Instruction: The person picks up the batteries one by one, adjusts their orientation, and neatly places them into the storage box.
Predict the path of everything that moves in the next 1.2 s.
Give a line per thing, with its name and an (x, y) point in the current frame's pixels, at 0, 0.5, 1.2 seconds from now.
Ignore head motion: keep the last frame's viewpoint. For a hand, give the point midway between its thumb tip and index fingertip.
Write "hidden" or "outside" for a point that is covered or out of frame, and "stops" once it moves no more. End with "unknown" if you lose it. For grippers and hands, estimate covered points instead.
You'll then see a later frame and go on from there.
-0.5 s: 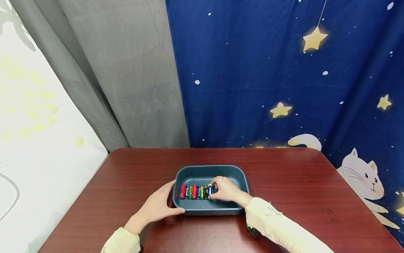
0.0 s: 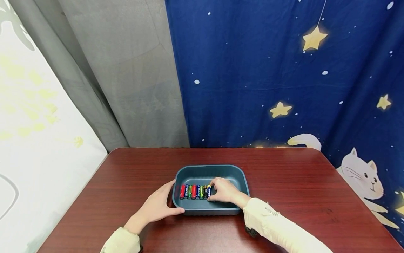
right hand: (205, 193) (213, 184) unknown

